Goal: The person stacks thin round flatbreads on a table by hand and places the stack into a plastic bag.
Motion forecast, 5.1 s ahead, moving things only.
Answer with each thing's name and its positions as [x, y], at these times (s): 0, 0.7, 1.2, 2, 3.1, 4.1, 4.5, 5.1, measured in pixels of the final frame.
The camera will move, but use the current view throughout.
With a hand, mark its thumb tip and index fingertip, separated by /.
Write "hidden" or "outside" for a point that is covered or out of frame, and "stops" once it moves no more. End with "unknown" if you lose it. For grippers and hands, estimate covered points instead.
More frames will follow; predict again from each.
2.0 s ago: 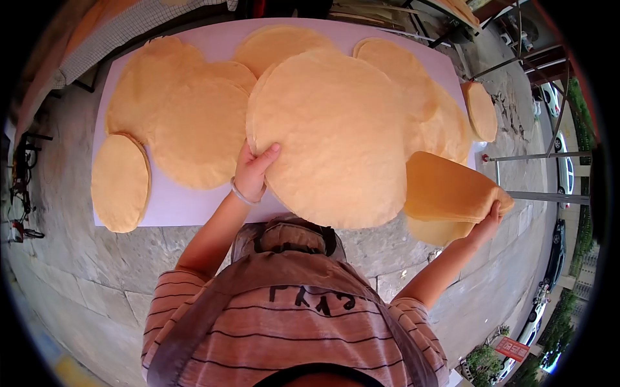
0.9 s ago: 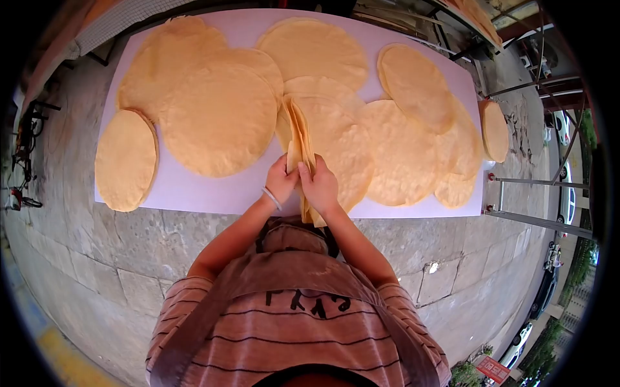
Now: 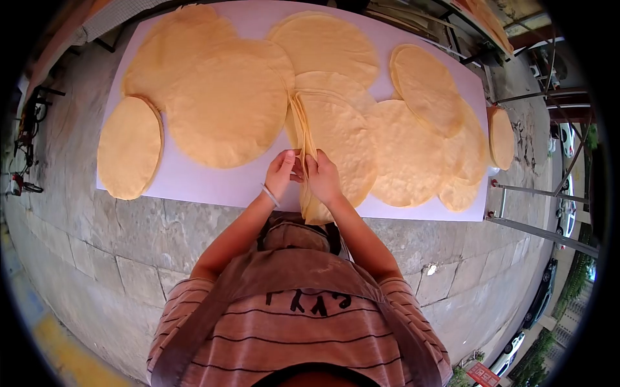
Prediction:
stack of round flatbreads: [308, 150] [319, 154] [415, 154] [477, 164] [371, 151] [300, 147] stops
left hand: [296, 153]/[301, 154] [299, 157]/[297, 157] [314, 161]/[320, 168] [350, 158]/[360, 163] [336, 173]/[337, 167] [244, 161]/[255, 156] [244, 157]/[246, 160] [242, 158]/[249, 159]
right hand: [310, 156]/[311, 159] [338, 155]/[329, 155] [430, 138]/[415, 130] [435, 173]/[433, 162] [342, 158]/[346, 152] [348, 166]/[354, 161] [350, 156]/[351, 161] [354, 155]/[359, 157]

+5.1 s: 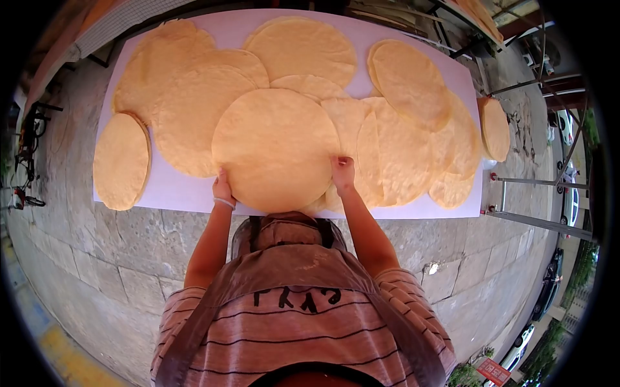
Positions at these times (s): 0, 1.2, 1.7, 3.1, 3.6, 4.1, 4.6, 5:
stack of round flatbreads: [276, 150] [230, 147] [84, 159] [117, 162] stops
stack of round flatbreads: hidden hidden hidden [294, 147] [359, 154] [387, 158] [425, 165] [249, 159]
loose pile of large flatbreads: [194, 118] [194, 118] [194, 118] [200, 111] [163, 74] [308, 143] [281, 153] [231, 139]
left hand: [222, 167]/[230, 167] [181, 159]/[182, 150] [70, 195]/[72, 191] [171, 119]/[171, 122] [127, 32]/[145, 18] [213, 32]/[235, 21] [221, 193]/[220, 192] [220, 188]/[217, 187]
right hand: [332, 156]/[339, 158] [303, 133]/[307, 119] [116, 144]/[115, 138] [208, 174]/[208, 169] [349, 185]/[363, 190] [383, 183]/[397, 179] [438, 146]/[436, 141] [259, 191]/[262, 175]

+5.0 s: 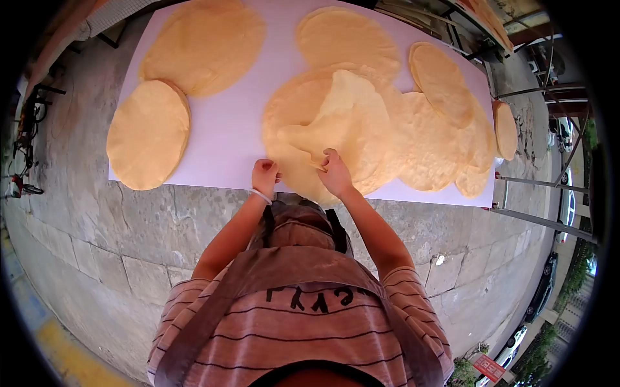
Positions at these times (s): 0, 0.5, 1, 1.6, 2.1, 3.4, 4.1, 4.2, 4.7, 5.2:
stack of round flatbreads: [344, 131] [331, 138] [328, 137] [403, 76] [337, 127] [466, 122] [397, 106] [411, 110] [399, 103] [433, 78]
left hand: [277, 164]/[272, 163] [275, 164]/[273, 162] [289, 158]/[292, 162] [274, 145]/[272, 144] [284, 149]/[289, 152] [322, 113]/[325, 118] [341, 120]/[344, 123] [327, 122]/[327, 124] [352, 120]/[355, 116] [329, 128]/[327, 131]
right hand: [323, 167]/[327, 152] [325, 191]/[327, 187] [297, 174]/[307, 164] [376, 96]/[376, 90] [303, 174]/[304, 166] [443, 113]/[440, 111] [383, 120]/[383, 120] [429, 114]/[428, 112] [362, 131]/[364, 122] [401, 114]/[394, 104]

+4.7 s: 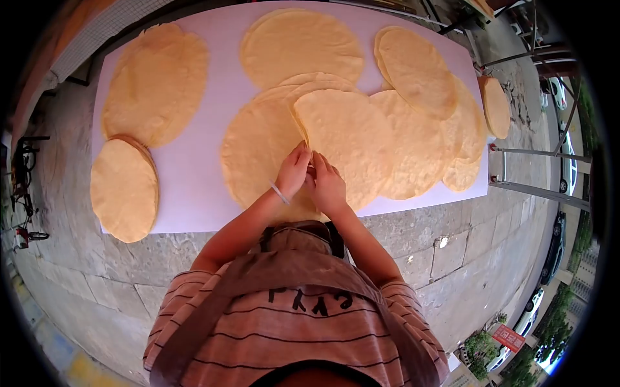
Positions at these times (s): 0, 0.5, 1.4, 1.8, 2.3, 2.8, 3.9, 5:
stack of round flatbreads: [341, 145] [385, 99] [316, 188] [284, 160] [288, 161] [255, 171] [242, 178] [121, 193]
left hand: [305, 151]/[310, 144] [287, 158]/[287, 161] [252, 162]/[255, 151] [224, 162]/[228, 162] [242, 185]/[239, 184] [202, 204]/[201, 201] [203, 207]/[195, 193] [114, 228]/[111, 226]
right hand: [316, 165]/[318, 153] [355, 142]/[347, 131] [391, 109]/[385, 92] [352, 168]/[353, 163] [349, 161]/[352, 153] [316, 156]/[316, 154] [311, 167]/[309, 167] [152, 183]/[156, 182]

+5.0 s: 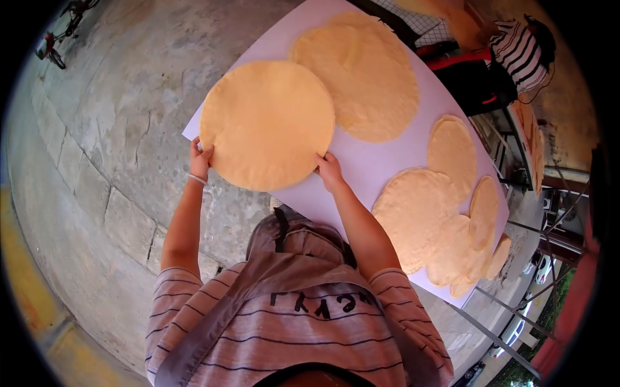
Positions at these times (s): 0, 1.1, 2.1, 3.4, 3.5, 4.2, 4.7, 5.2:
loose pile of large flatbreads: [412, 215] [412, 215] [431, 218] [409, 221] [416, 225] [424, 230] stops
bunch of thin flatbreads: hidden hidden hidden [477, 262] [498, 257] [487, 260] [427, 230] [476, 237]
left hand: [212, 144]/[204, 137] [373, 189]/[370, 178] [376, 227]/[375, 222] [383, 232]/[380, 229] [399, 234]/[397, 226] [390, 243]/[390, 236] [385, 237]/[380, 236] [379, 231]/[378, 230]
right hand: [314, 153]/[312, 152] [421, 246]/[419, 244] [479, 277]/[477, 270] [492, 261]/[490, 254] [491, 253]/[486, 251] [502, 258]/[500, 253] [398, 250]/[401, 244] [481, 248]/[482, 246]

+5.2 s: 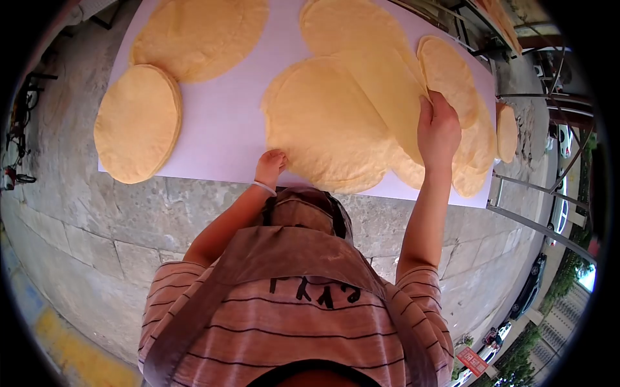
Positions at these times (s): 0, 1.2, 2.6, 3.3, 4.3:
bunch of thin flatbreads: [392, 87] [392, 65] [333, 107] [426, 96] [373, 83]
left hand: [282, 153]/[283, 152] [286, 147]/[285, 151] [285, 120]/[287, 113] [278, 117]/[275, 112] [309, 159]/[338, 185]
right hand: [415, 101]/[417, 98] [361, 97]/[358, 88] [305, 124]/[306, 122] [383, 81]/[382, 88] [404, 53]/[399, 62]

